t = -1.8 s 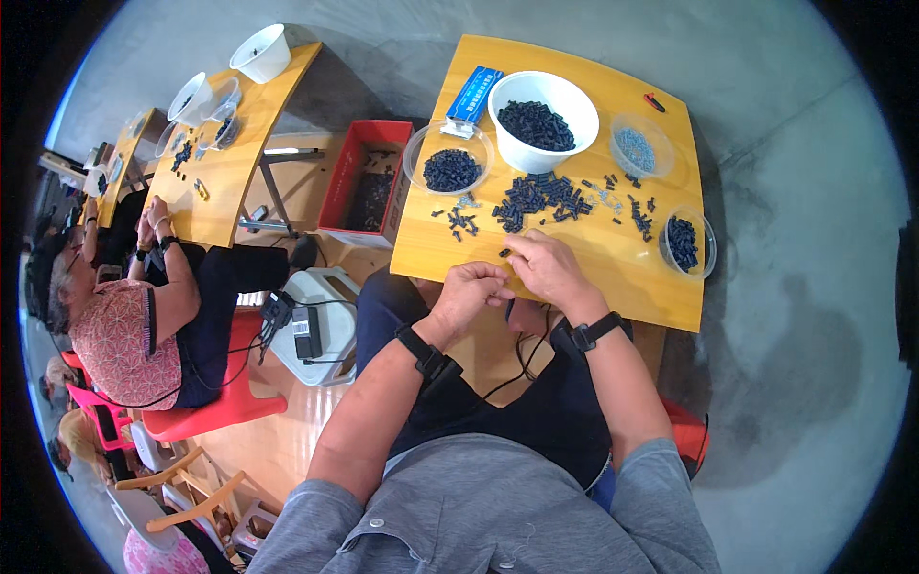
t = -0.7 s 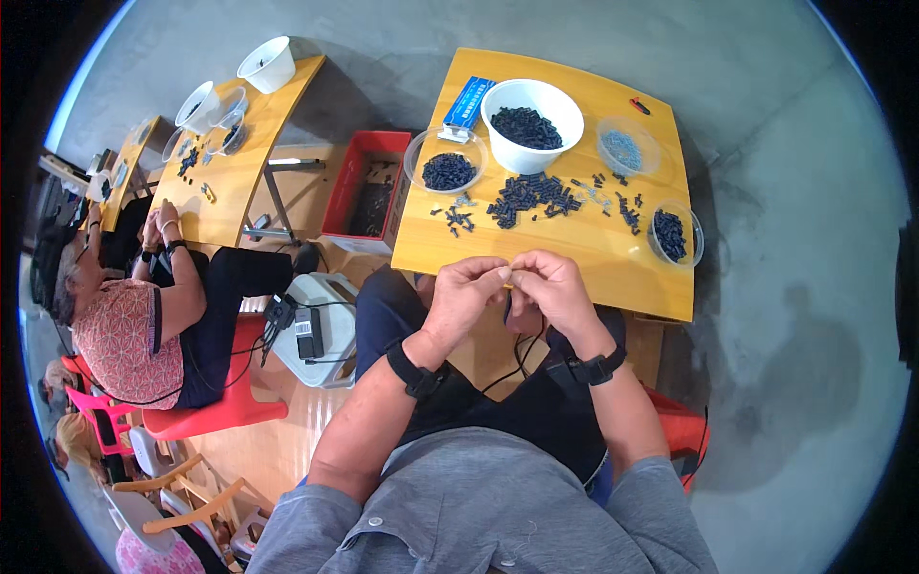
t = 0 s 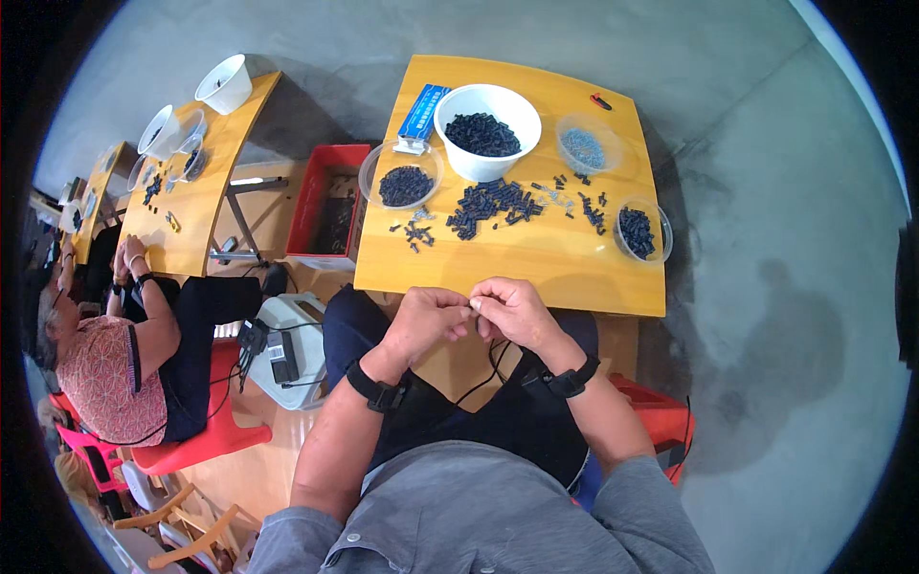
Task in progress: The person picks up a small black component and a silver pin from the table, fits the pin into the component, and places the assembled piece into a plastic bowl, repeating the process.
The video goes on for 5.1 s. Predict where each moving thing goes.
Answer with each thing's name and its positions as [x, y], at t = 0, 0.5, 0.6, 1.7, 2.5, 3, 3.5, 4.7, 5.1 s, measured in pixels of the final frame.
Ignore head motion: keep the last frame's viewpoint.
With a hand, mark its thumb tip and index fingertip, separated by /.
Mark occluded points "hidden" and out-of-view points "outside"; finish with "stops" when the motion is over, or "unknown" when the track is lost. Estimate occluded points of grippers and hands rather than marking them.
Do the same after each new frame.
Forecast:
small black component: [471, 307] hidden hidden [479, 319] [484, 313] [494, 308] [496, 308] [494, 312] [489, 312]
silver pin: hidden hidden hidden hidden [553, 232] [534, 258] [513, 294] [497, 312] [491, 312]
left hand: [469, 312]/[473, 311] [469, 322]/[472, 324] [469, 322]/[472, 325] [473, 323]/[476, 323] [481, 317]/[485, 319] [489, 313]/[495, 309] [491, 318]/[498, 308] [491, 319]/[499, 315] [486, 317]/[496, 321]
right hand: [478, 300]/[474, 307] [558, 217]/[552, 209] [556, 215]/[550, 207] [550, 215]/[545, 204] [552, 232]/[552, 232] [544, 257]/[540, 252] [524, 292]/[517, 291] [505, 318]/[508, 315] [501, 321]/[501, 318]

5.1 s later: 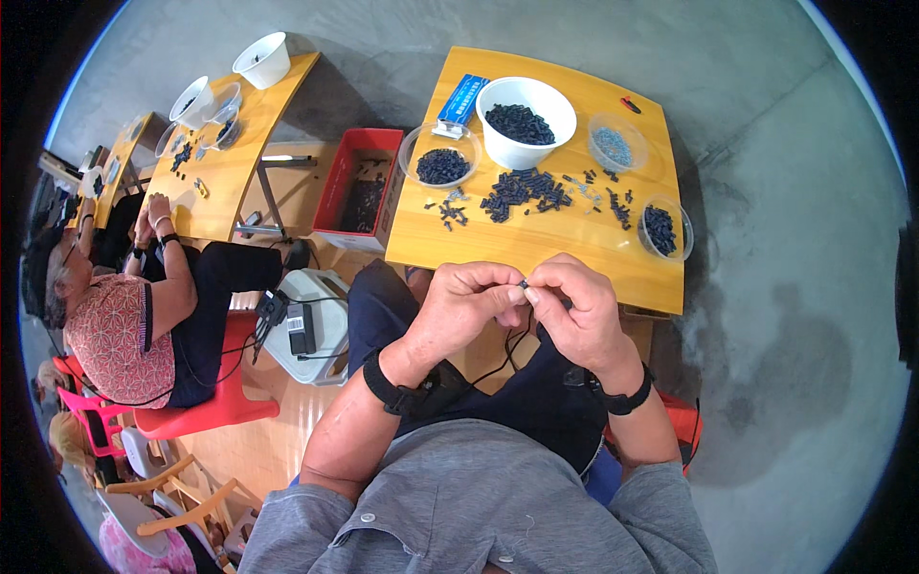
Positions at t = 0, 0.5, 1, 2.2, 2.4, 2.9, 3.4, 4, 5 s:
small black insert: hidden hidden hidden [537, 241] [548, 254] [530, 280] [530, 280] hidden hidden
left hand: [520, 288]/[528, 293] [518, 289]/[526, 291] [516, 294]/[522, 298] [508, 280]/[513, 272] [511, 283]/[516, 275] [519, 291]/[525, 288] [521, 290]/[529, 287] [525, 287]/[535, 286] [532, 293]/[541, 288]
right hand: [534, 291]/[535, 287] [532, 290]/[533, 286] [532, 268]/[528, 269] [547, 243]/[539, 237] [556, 256]/[548, 253] [542, 266]/[534, 280] [535, 263]/[531, 279] [531, 266]/[526, 279] [555, 247]/[532, 305]

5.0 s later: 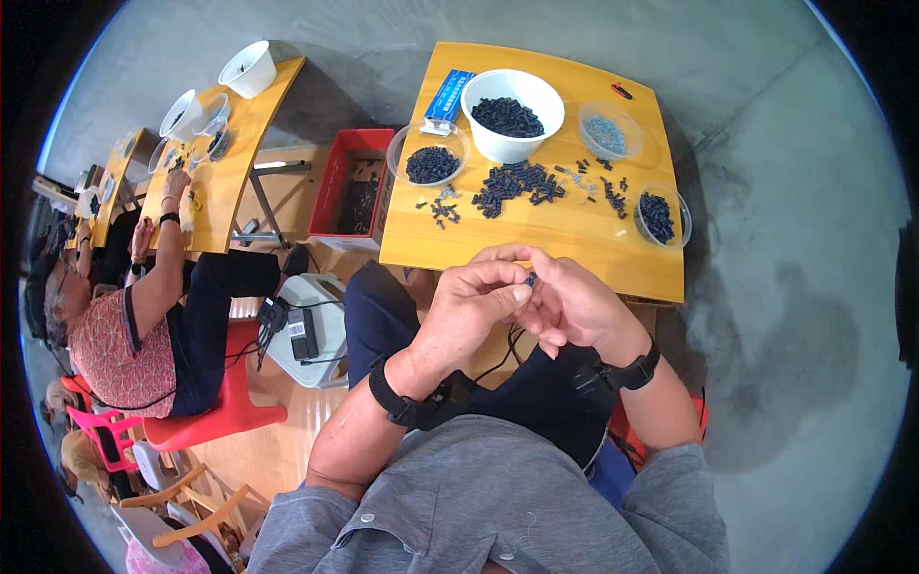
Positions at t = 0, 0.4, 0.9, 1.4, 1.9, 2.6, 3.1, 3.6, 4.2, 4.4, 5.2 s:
small black component: [530, 280] [537, 298] [538, 305] [537, 307] [590, 254] [628, 214] hidden hidden hidden hidden hidden
small black component: hidden hidden hidden hidden hidden hidden [536, 200] [539, 217] hidden hidden [503, 297]
left hand: [525, 292]/[533, 286] [534, 307]/[545, 306] [531, 310]/[546, 302] [535, 309]/[549, 304] [519, 305]/[534, 292] [495, 288]/[496, 277] [479, 291]/[480, 286] [486, 280]/[487, 277] [512, 305]/[517, 302] [511, 311]/[516, 310] [500, 304]/[503, 303]
right hand: [546, 243]/[525, 304] [548, 262]/[546, 330] [551, 276]/[543, 340] [545, 280]/[538, 335] [526, 278]/[517, 315] [630, 205]/[635, 206] [548, 207]/[543, 195] [544, 223]/[545, 220] [526, 305]/[520, 307] [527, 308]/[520, 311] [578, 238]/[574, 240]

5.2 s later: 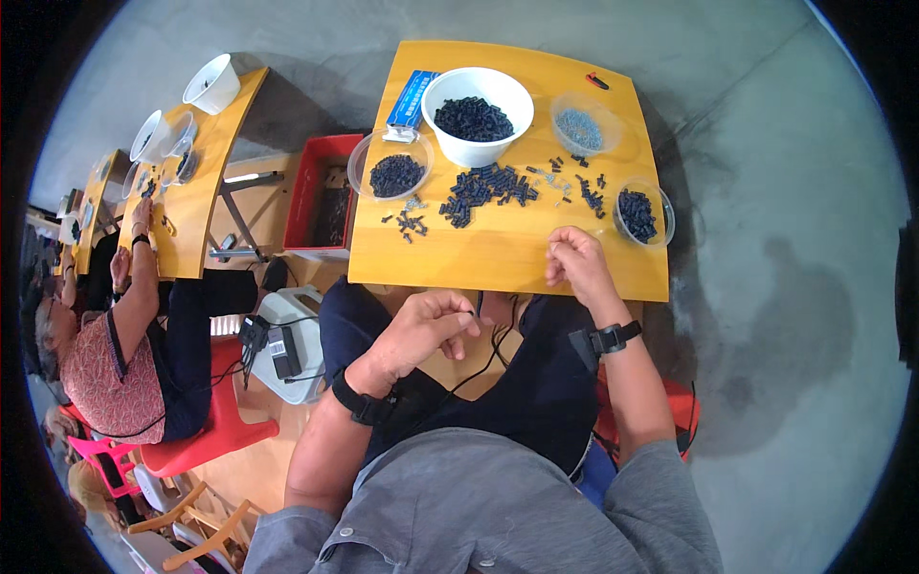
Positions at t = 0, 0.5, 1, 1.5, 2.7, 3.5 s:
small black component: [474, 314] [471, 298] [464, 287] [469, 288] [491, 286] [509, 280]
left hand: [471, 321]/[475, 319] [464, 308]/[469, 301] [461, 297]/[466, 288] [467, 292]/[472, 291] [487, 295]/[493, 290] [505, 288]/[513, 285]
right hand: [553, 243]/[549, 244] [559, 204]/[562, 214] [563, 203]/[567, 205] [566, 209]/[567, 210] [508, 278]/[500, 280] [523, 278]/[512, 277]

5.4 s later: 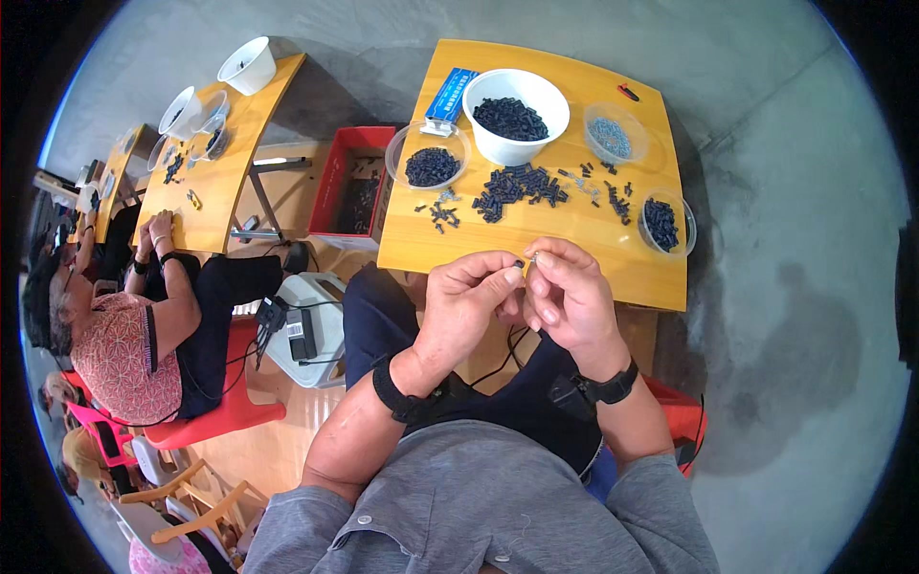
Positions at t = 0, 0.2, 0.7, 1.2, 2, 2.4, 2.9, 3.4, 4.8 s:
small black component: [518, 264] [522, 268] [521, 275] [526, 277] [538, 291] [535, 298] [533, 297] [526, 294] [526, 308]
silver pin: [531, 258] [530, 263] [524, 272] [529, 275] [541, 292] [537, 299] hidden hidden hidden
left hand: [514, 273]/[525, 270] [515, 277]/[526, 273] [517, 282]/[523, 279] [521, 286]/[530, 284] [529, 301]/[539, 293] [530, 305]/[539, 301] [529, 306]/[537, 301] [521, 303]/[529, 298] [520, 317]/[528, 309]
right hand: [548, 254]/[532, 253] [546, 263]/[531, 259] [537, 272]/[522, 266] [538, 284]/[532, 266] [548, 301]/[551, 295] [541, 311]/[545, 309] [557, 301]/[550, 303] [541, 273]/[529, 277] [565, 301]/[551, 290]

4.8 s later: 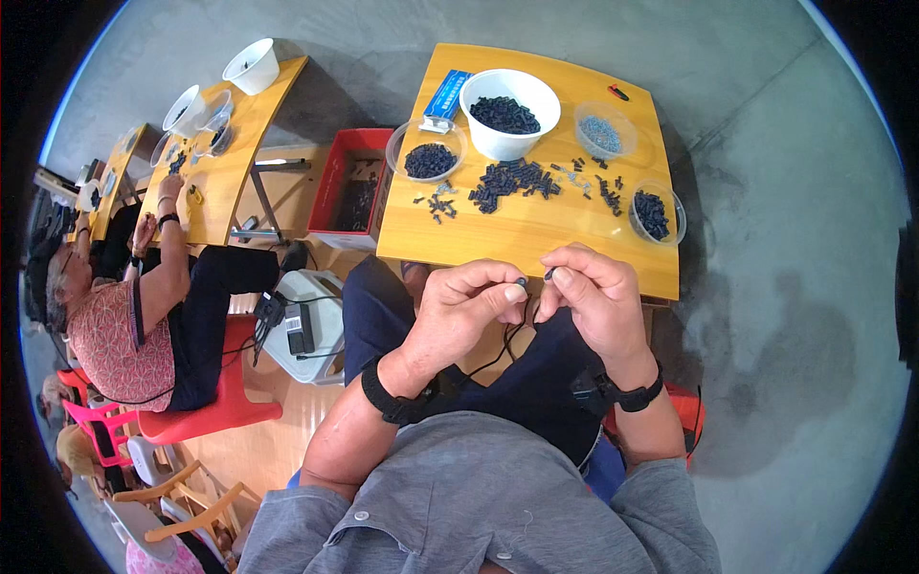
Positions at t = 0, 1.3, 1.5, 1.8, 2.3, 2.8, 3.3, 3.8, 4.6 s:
small black component: [521, 281] [527, 288] [528, 289] [527, 294] [530, 290] [532, 285] [546, 302] [550, 318] [547, 290]
small black insert: [550, 274] [532, 284] [532, 286] [530, 292] hidden hidden hidden hidden hidden
left hand: [516, 290]/[523, 283] [521, 295]/[532, 294] [523, 297]/[531, 292] [523, 301]/[533, 300] [526, 303]/[537, 299] [526, 297]/[533, 292] [541, 311]/[552, 306] [546, 327]/[557, 321] [537, 303]/[552, 280]
right hand: [559, 273]/[545, 263] [547, 283]/[538, 276] [545, 285]/[537, 277] [544, 291]/[533, 282] [534, 299]/[528, 288] [561, 273]/[544, 276] [561, 264]/[537, 328] [559, 290]/[547, 347] [558, 269]/[551, 306]

